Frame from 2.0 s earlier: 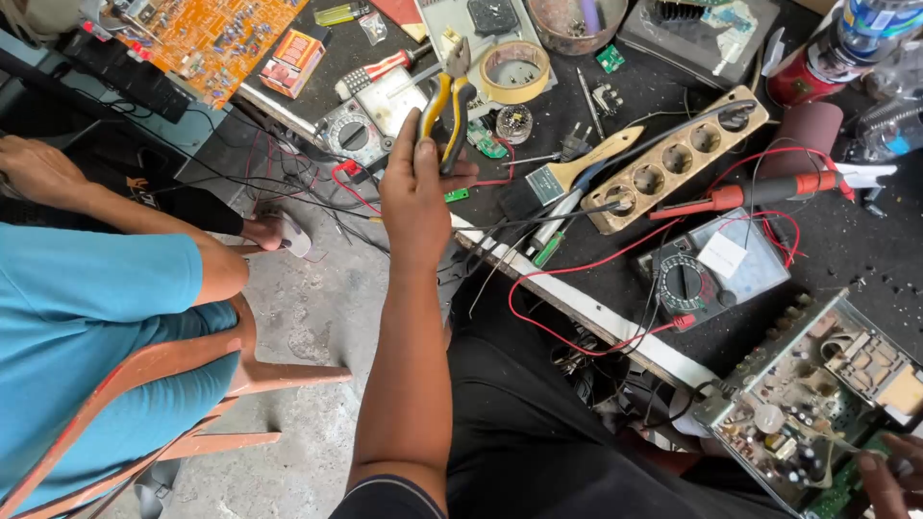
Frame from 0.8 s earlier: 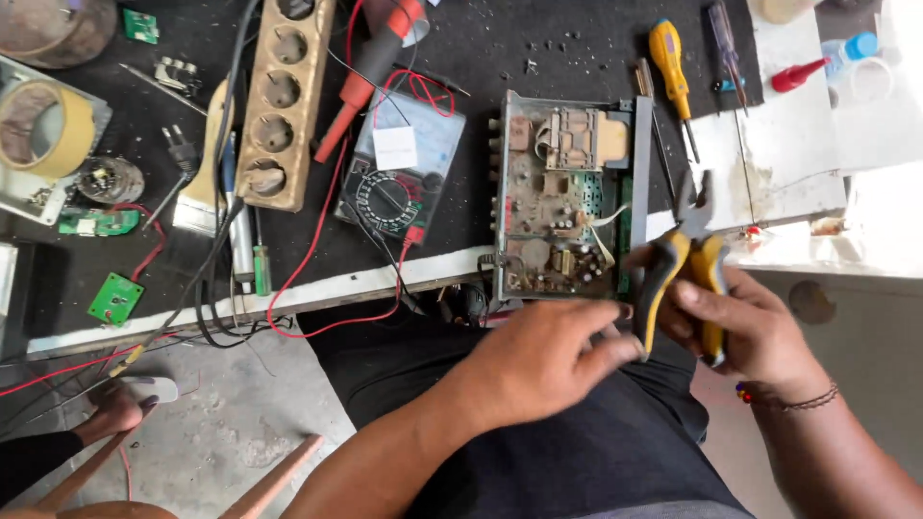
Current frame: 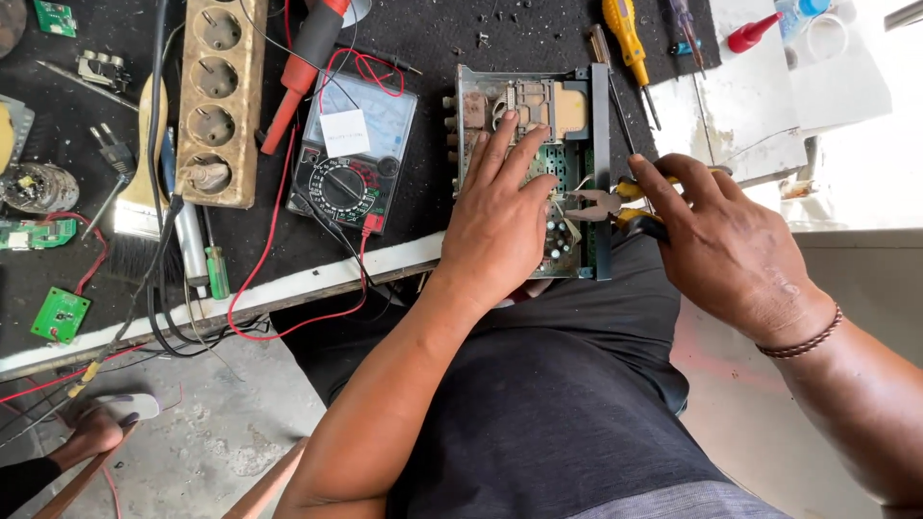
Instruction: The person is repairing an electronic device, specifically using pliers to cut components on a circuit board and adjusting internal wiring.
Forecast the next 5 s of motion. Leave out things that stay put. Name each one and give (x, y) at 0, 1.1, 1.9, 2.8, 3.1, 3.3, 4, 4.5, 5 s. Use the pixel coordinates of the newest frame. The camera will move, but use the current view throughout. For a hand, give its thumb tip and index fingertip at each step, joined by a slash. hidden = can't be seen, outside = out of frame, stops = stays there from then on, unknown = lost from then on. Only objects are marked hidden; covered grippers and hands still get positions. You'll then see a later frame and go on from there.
yellow and black pliers: (629, 203) (689, 198) (631, 195) (601, 190) (595, 190) stops
left hand: (543, 200)/(554, 186) (541, 203)/(540, 185) (540, 203)/(542, 189) (531, 214)/(541, 157) (534, 213)/(544, 177) (531, 212)/(539, 185) stops
right hand: (665, 233)/(637, 159) (686, 234)/(631, 180) (649, 197)/(641, 156) (631, 204)/(589, 156) (629, 200)/(576, 158) (636, 200)/(574, 159) (628, 202)/(563, 165) (620, 195)/(566, 163) (622, 195)/(582, 163)

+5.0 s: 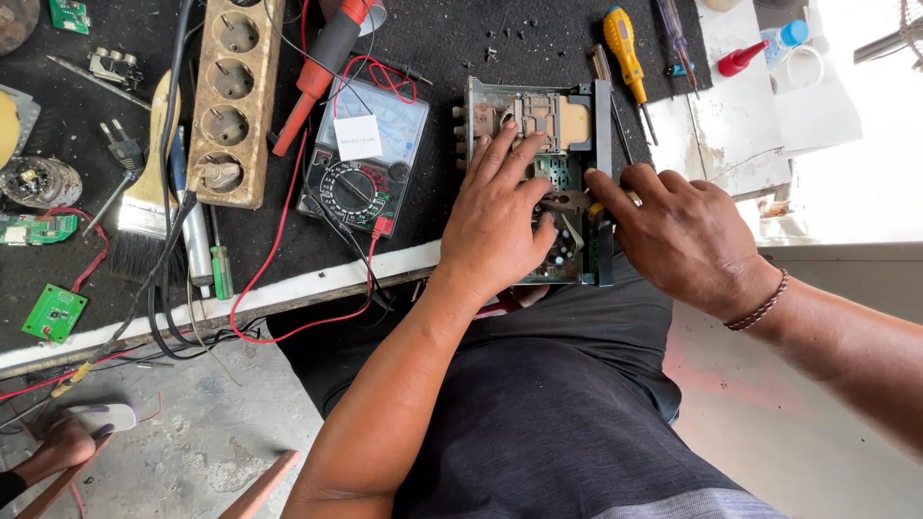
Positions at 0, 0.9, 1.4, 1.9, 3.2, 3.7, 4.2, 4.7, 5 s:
right hand: (631, 205)/(594, 173) (623, 209)/(575, 173) (632, 200)/(619, 180) (626, 189)/(630, 190) (639, 202)/(619, 171) (640, 196)/(622, 182) (629, 187)/(609, 174) (628, 194)/(611, 180) (639, 184)/(620, 172)

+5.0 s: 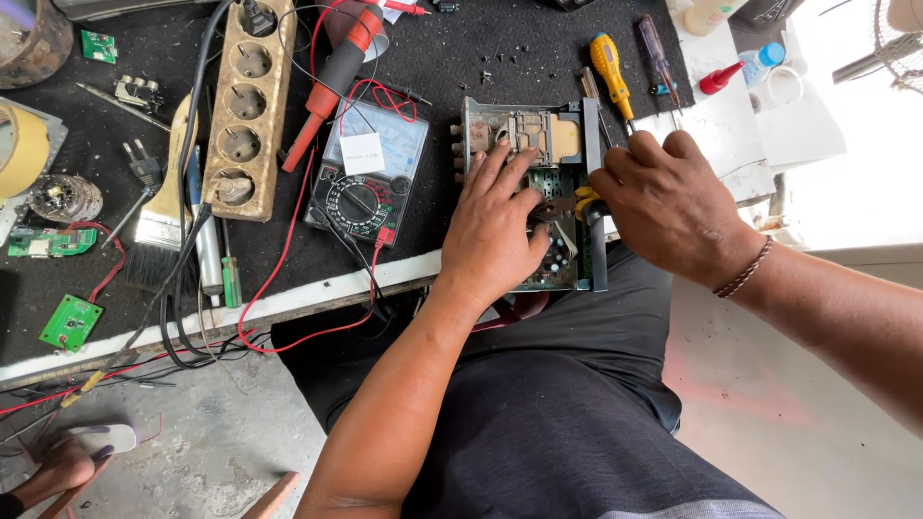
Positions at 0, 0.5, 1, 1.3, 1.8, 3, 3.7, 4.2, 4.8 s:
yellow and black pliers: (586, 202) (582, 202) (580, 202) (584, 206) (584, 206) (583, 199) (652, 172) (639, 196) (634, 199)
left hand: (540, 232)/(537, 202) (542, 234)/(537, 202) (540, 235)/(536, 199) (538, 232)/(535, 204) (537, 232)/(534, 207) (539, 233)/(539, 192) (545, 217)/(551, 200) (554, 208)/(555, 208) (557, 206)/(551, 205)
right hand: (628, 195)/(610, 184) (635, 204)/(599, 182) (634, 205)/(593, 181) (626, 198)/(606, 181) (616, 192)/(598, 183) (632, 201)/(591, 173) (619, 199)/(634, 190) (594, 236)/(625, 207) (592, 235)/(621, 204)

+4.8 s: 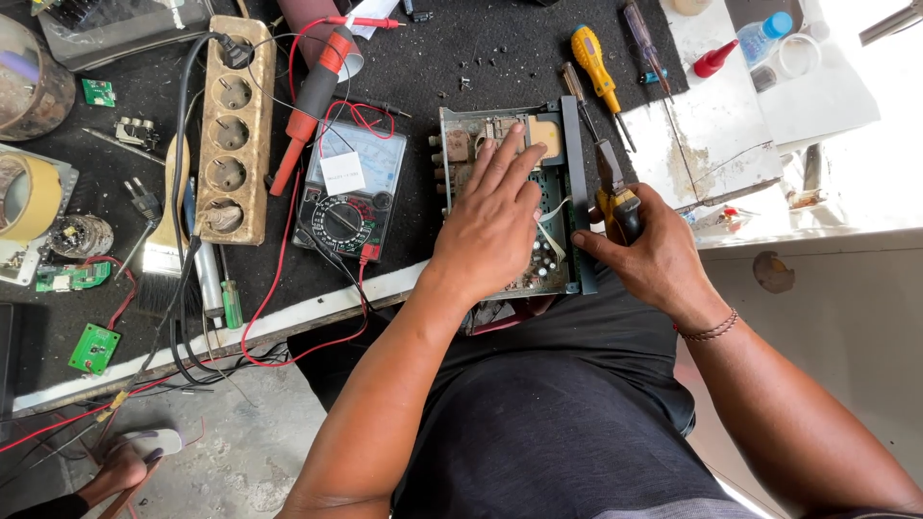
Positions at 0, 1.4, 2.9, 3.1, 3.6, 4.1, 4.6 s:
yellow and black pliers: (617, 199) (629, 192) (682, 152) (665, 154) stops
left hand: (536, 212)/(531, 211) (444, 159)/(444, 157) outside/(545, 505) (514, 268)/(503, 268) (528, 244)/(524, 221) (526, 250)/(523, 225) (524, 252)/(522, 241)
right hand: (575, 239)/(606, 204) (592, 220)/(618, 216) (675, 179)/(699, 143) (656, 183)/(682, 143) (652, 172)/(686, 128) (547, 222)/(540, 209) (543, 209)/(538, 199)

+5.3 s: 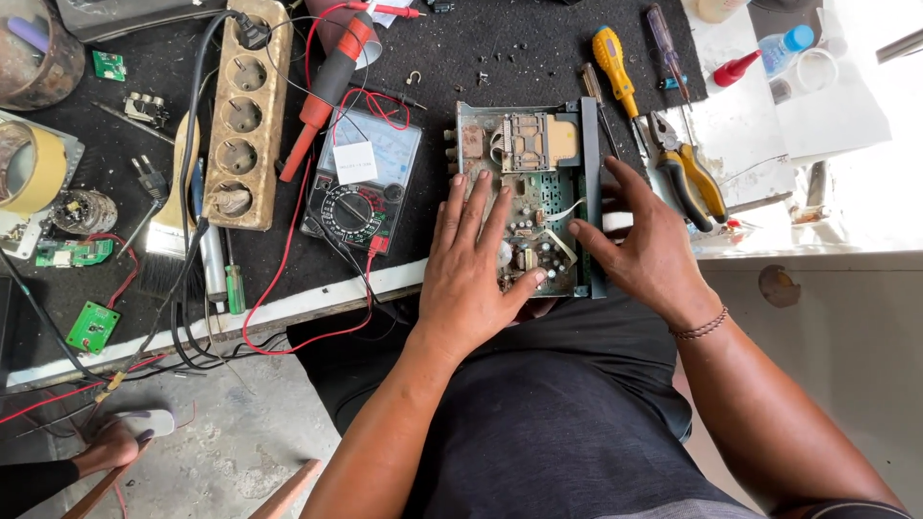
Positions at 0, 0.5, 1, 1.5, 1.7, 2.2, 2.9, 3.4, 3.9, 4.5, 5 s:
dark grey device front panel: (593, 198) (599, 199) (603, 200) (603, 201) (604, 201) (606, 203) (602, 197) (602, 190) (597, 191) (594, 161) (594, 161)
left hand: (542, 275)/(510, 193) (553, 299)/(486, 187) stops
right hand: (572, 227)/(612, 160) (594, 217)/(615, 166) (604, 226)/(616, 170) (590, 226)/(613, 156) (591, 228)/(621, 153) (588, 233)/(618, 155) (580, 237)/(625, 148) (585, 222)/(630, 149) (580, 221)/(615, 151) (535, 245)/(529, 224) (543, 222)/(546, 208)

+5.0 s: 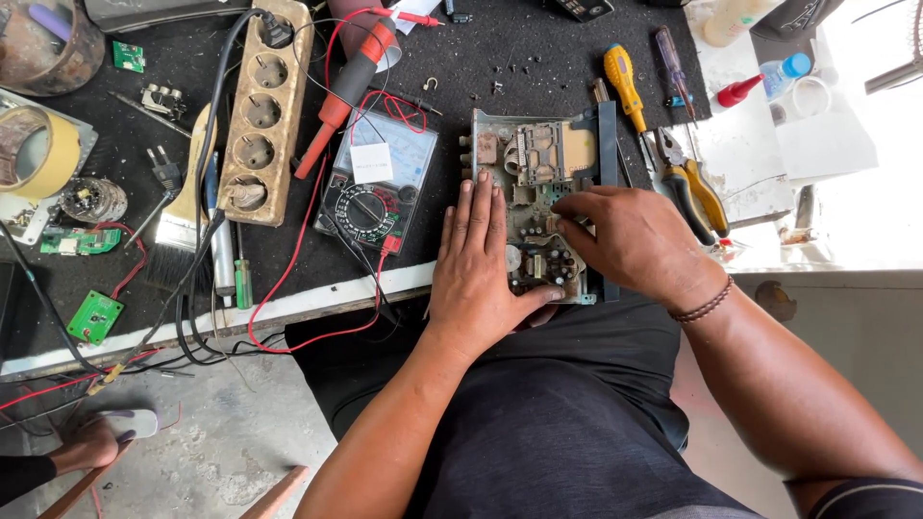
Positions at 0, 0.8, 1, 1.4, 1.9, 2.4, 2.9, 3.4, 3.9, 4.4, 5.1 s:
left hand: (562, 297)/(499, 187) (567, 301)/(503, 186) (569, 302)/(512, 176) (574, 293)/(543, 198) (525, 272)/(517, 186) (547, 299)/(513, 183) (547, 299)/(513, 184) (547, 300)/(513, 185) (548, 301)/(512, 185) (548, 284)/(494, 177) (547, 281)/(508, 186)
right hand: (556, 226)/(558, 213) (535, 223)/(556, 215) (539, 229)/(556, 219) (621, 191)/(613, 180) (562, 250)/(557, 224) (540, 252)/(538, 239) (535, 249)/(541, 237) (535, 247)/(544, 235) (539, 245)/(542, 236) (548, 235)/(540, 231) (548, 232)/(539, 226)

